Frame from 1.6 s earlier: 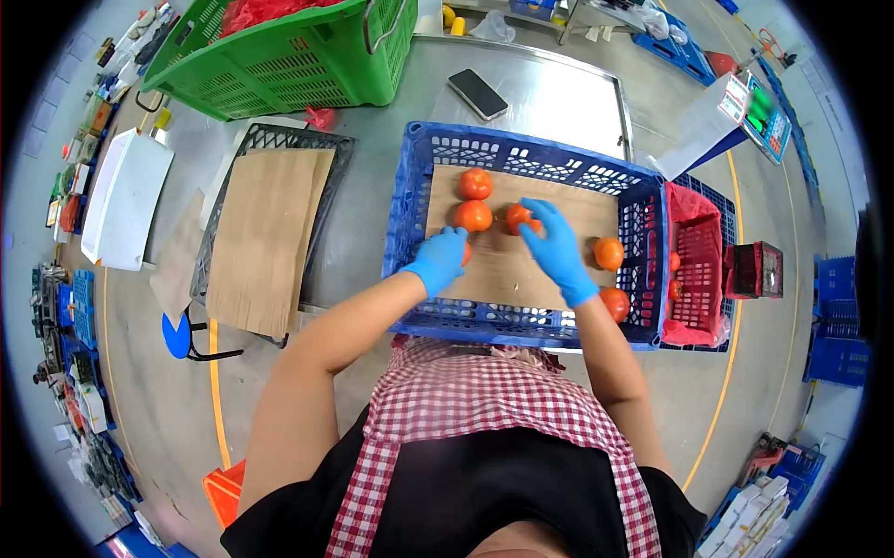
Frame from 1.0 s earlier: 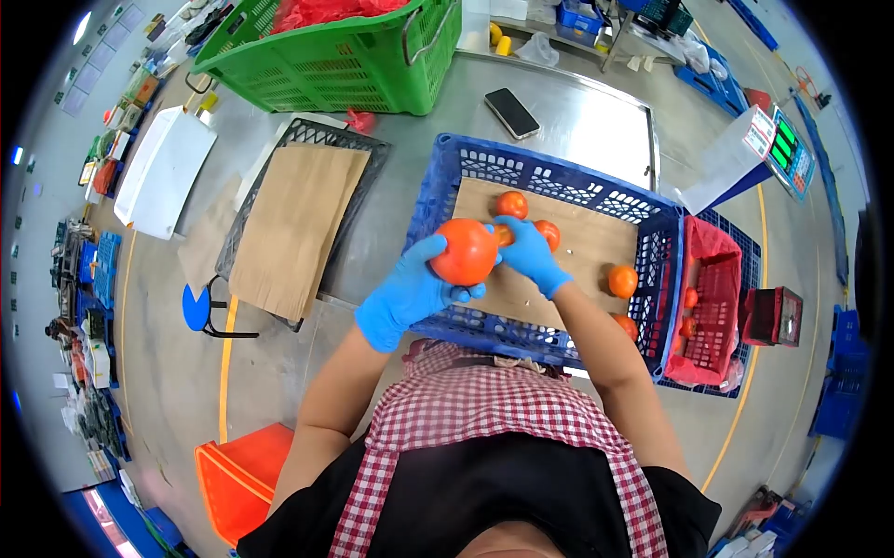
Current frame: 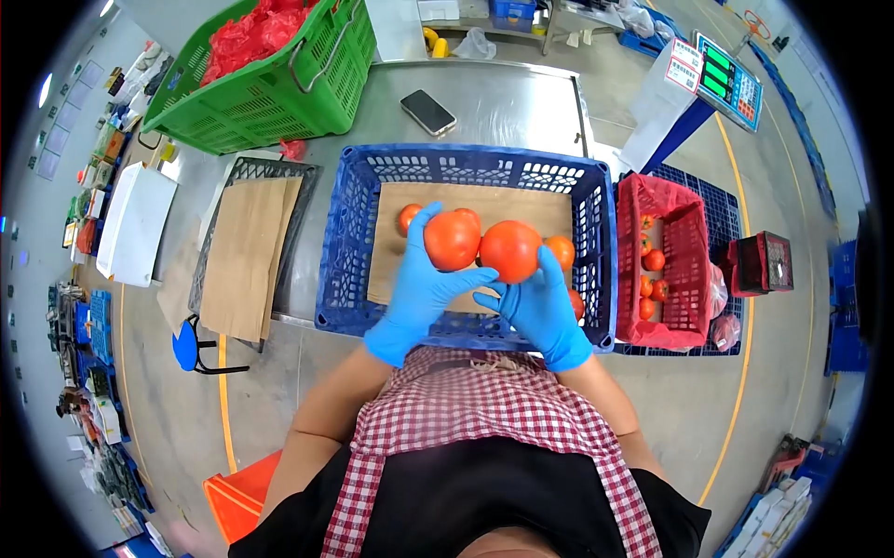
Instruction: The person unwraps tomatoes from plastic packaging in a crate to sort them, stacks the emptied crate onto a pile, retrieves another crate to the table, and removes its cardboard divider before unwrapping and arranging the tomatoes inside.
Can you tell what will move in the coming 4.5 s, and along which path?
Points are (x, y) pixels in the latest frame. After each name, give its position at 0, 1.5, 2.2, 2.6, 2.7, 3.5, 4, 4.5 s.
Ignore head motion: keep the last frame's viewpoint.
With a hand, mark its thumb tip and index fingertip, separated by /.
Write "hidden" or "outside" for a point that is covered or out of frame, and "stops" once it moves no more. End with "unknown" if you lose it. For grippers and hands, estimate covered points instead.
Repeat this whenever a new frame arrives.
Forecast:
red tomato: (411, 219) (411, 219) (411, 219) (411, 219) (411, 219) (411, 219) (411, 219) (430, 213)
red tomato: (467, 220) (463, 221) (458, 242) (480, 251) (482, 249) (498, 280) (508, 299) (665, 259)
orange tomato: (559, 252) (559, 252) (541, 231) (558, 244) (565, 237) (534, 254) (513, 263) (698, 263)
left hand: (486, 265)/(441, 212) (480, 239)/(460, 204) (441, 214)/(476, 216) (467, 225)/(500, 229) (467, 223)/(496, 224) (552, 282)/(527, 222) (515, 275)/(509, 254) (438, 210)/(409, 185)
right hand: (546, 242)/(495, 238) (685, 286)/(680, 280) (549, 221)/(532, 221) (598, 228)/(532, 227) (603, 230)/(533, 228) (562, 250)/(531, 249) (553, 254)/(507, 256) (719, 268)/(682, 244)

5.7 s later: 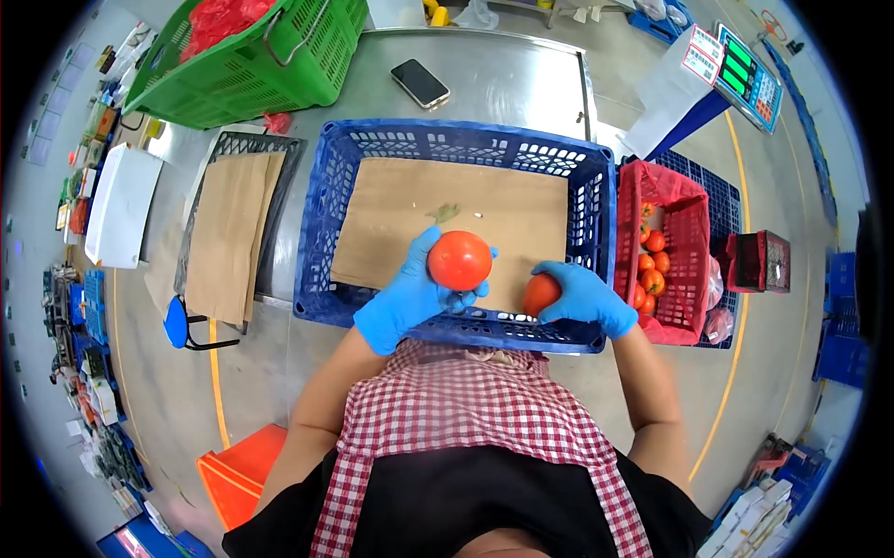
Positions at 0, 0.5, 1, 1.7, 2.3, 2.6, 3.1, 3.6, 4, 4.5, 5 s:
red tomato: (460, 261) (409, 263) (304, 260) hidden hidden hidden hidden hidden hidden hidden hidden
large red-orange tomato: (543, 294) (590, 268) (494, 272) (390, 249) (360, 259) (428, 288) (491, 292) (608, 257) (651, 265) hidden hidden
blue crate with paper liner: (454, 233) (454, 233) (454, 233) (454, 233) (454, 233) (454, 233) (454, 233) (454, 233) (454, 233) (462, 233) (450, 208)
left hand: (424, 219)/(482, 249) (387, 245)/(429, 243) (269, 258)/(308, 239) (194, 198)/(207, 177) (373, 308)/(346, 215) (436, 348)/(406, 235) (498, 346)/(468, 241) (424, 267)/(405, 221) (328, 310)/(331, 315) (376, 317)/(385, 311) (365, 318)/(366, 304)
right hand: (545, 319)/(539, 274) (622, 245)/(585, 242) (527, 254)/(476, 243) (410, 241)/(381, 237) (407, 252)/(373, 250) (481, 268)/(428, 255) (545, 265)/(473, 264) (648, 245)/(593, 227) (661, 253)/(652, 255) (592, 277)/(583, 254) (613, 314)/(609, 269)

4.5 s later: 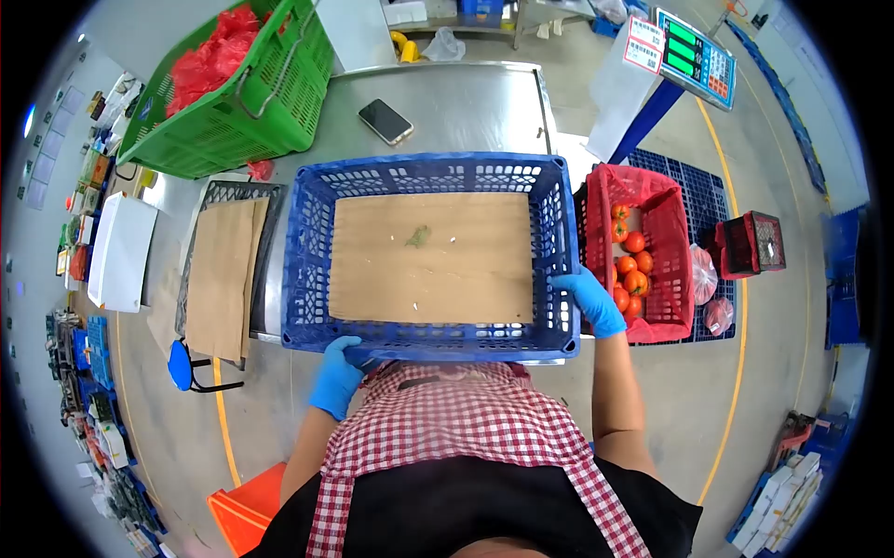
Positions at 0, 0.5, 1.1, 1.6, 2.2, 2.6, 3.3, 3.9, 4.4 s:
blue crate with paper liner: (432, 258) (413, 235) (518, 143) (590, 231) (677, 264) (723, 308) (665, 451) stops
left hand: (356, 341)/(364, 336) (345, 343)/(345, 330) (419, 113)/(438, 115) (518, 154)/(528, 164) (625, 209)/(624, 215) (695, 283)/(695, 280) (673, 368)/(662, 372) (608, 410)/(590, 413) (547, 403)/(530, 403)
right hand: (554, 283)/(545, 263) (573, 315)/(565, 273) (515, 225)/(545, 214) (550, 317)/(573, 319) (642, 350)/(643, 355) (650, 355)/(641, 358) (623, 346)/(610, 354) (406, 493)/(402, 497) (354, 457)/(347, 455)

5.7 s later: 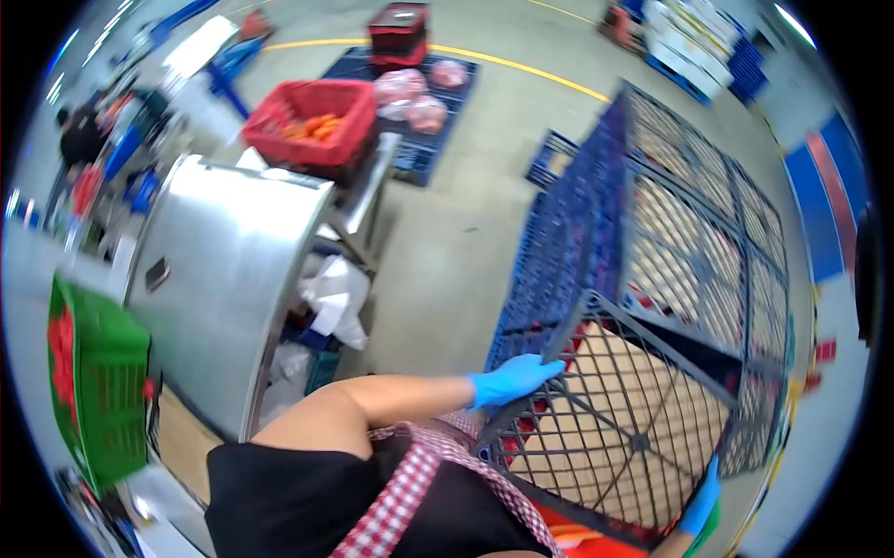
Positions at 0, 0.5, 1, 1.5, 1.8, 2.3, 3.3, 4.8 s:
blue crate packed with tomatoes: (612, 444) (578, 416) (379, 340) (375, 335) stops
black lattice crate lid: (636, 441) (608, 401) (379, 331) (369, 337) (370, 339) (368, 338) (368, 338) outside
brown cardboard sheet: (626, 435) (591, 410) (376, 334) (370, 332) stops
left hand: (564, 365)/(553, 377) (460, 422)/(463, 415) (295, 498)/(312, 478) (400, 518)/(397, 523) (407, 520)/(418, 527) (454, 479)/(467, 458) (473, 491)/(488, 466) outside
right hand: (720, 456)/(710, 454) (695, 340)/(683, 354) (435, 159)/(440, 173) (503, 185)/(509, 182) (521, 192)/(532, 204) (541, 200)/(557, 228) (545, 143)/(546, 166) (459, 166)/(431, 142)

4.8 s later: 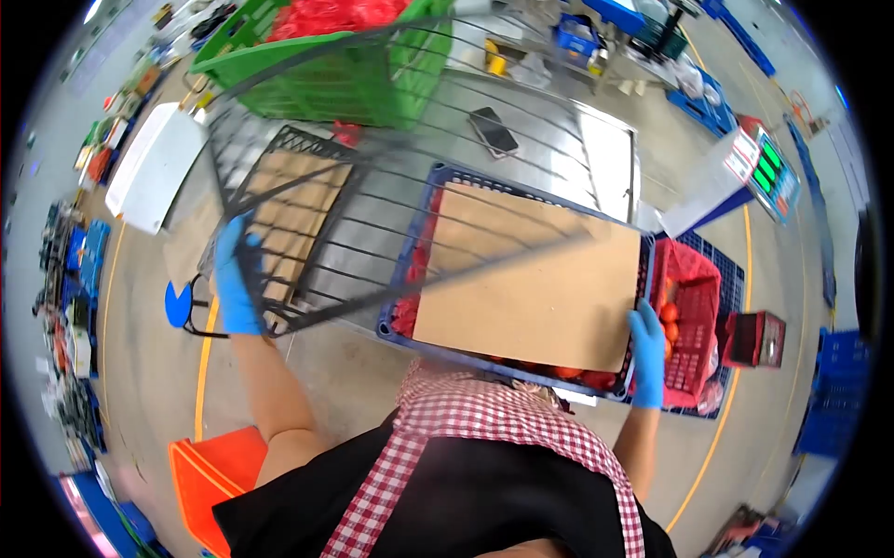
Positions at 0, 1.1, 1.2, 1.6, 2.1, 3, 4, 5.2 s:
black lattice crate lid: (384, 160) (337, 203) stops
brown cardboard sheet: (531, 279) (334, 195) (285, 210) (273, 220) stops
bunch of red plastic wrapping: hidden (513, 287) (513, 287) (512, 258) (575, 252) (618, 246) (639, 257) (483, 243)
left hand: (234, 224)/(246, 219) (258, 258)/(270, 252) (248, 281)/(256, 276) (311, 216)/(299, 206) (461, 302)/(468, 264) (421, 284)/(446, 254) (502, 256)/(484, 213) (467, 210)/(497, 205)
right hand: (632, 317)/(641, 302) (567, 211)/(562, 194) (538, 281)/(556, 243) (511, 284)/(516, 261) (568, 282)/(580, 256) (618, 259)/(624, 242) (651, 268)/(656, 247) (476, 256)/(486, 229)

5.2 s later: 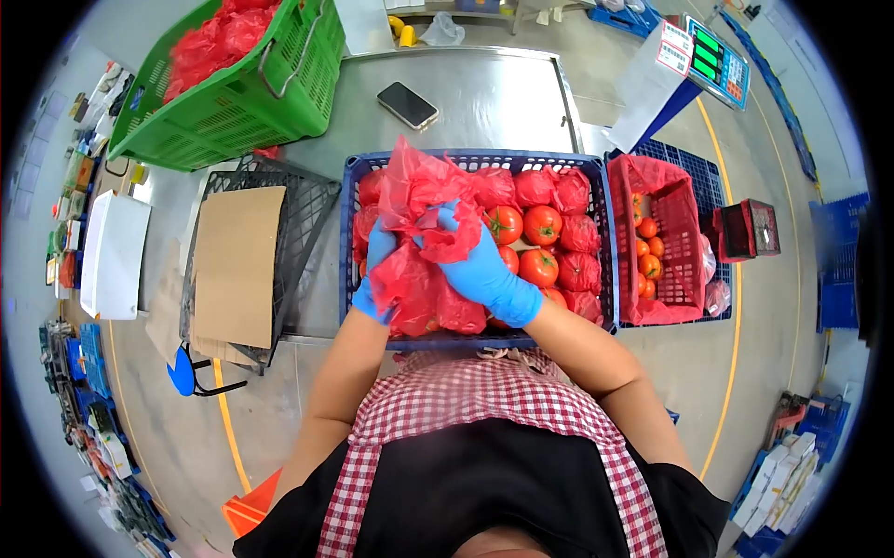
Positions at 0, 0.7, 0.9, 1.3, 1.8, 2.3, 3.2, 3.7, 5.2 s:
bunch of red plastic wrapping: (426, 230) (244, 72) (198, 14) (231, 31) (223, 39) stops
red tomato: (425, 276) (425, 276) (425, 276) (425, 276) (417, 272) (389, 292) (387, 323) (433, 287) hidden
red tomato: (462, 274) (462, 274) (462, 274) (462, 274) (458, 273) (470, 275) (619, 205) (641, 266) hidden
red tomato: (503, 261) (503, 261) (503, 261) (503, 261) (504, 266) (545, 261) (621, 252) (631, 289) hidden
red tomato: (425, 315) (425, 315) (425, 315) (425, 315) (425, 315) (425, 315) (431, 316) (468, 239) hidden
left hand: (397, 203)/(428, 186) (193, 65)/(214, 35) (176, 2)/(171, 10) (232, 22)/(231, 27) (439, 288)/(425, 252) (372, 266)/(404, 263) (437, 336)/(446, 303) (476, 241)/(472, 219) (509, 318)/(494, 279)
right hand: (420, 250)/(421, 218) (322, 123)/(325, 64) (413, 161)/(414, 120) (481, 274)/(488, 234) (456, 292)/(465, 255) (470, 292)/(472, 266) (647, 208)/(612, 211) (649, 261)/(643, 269) (569, 314)/(532, 286)

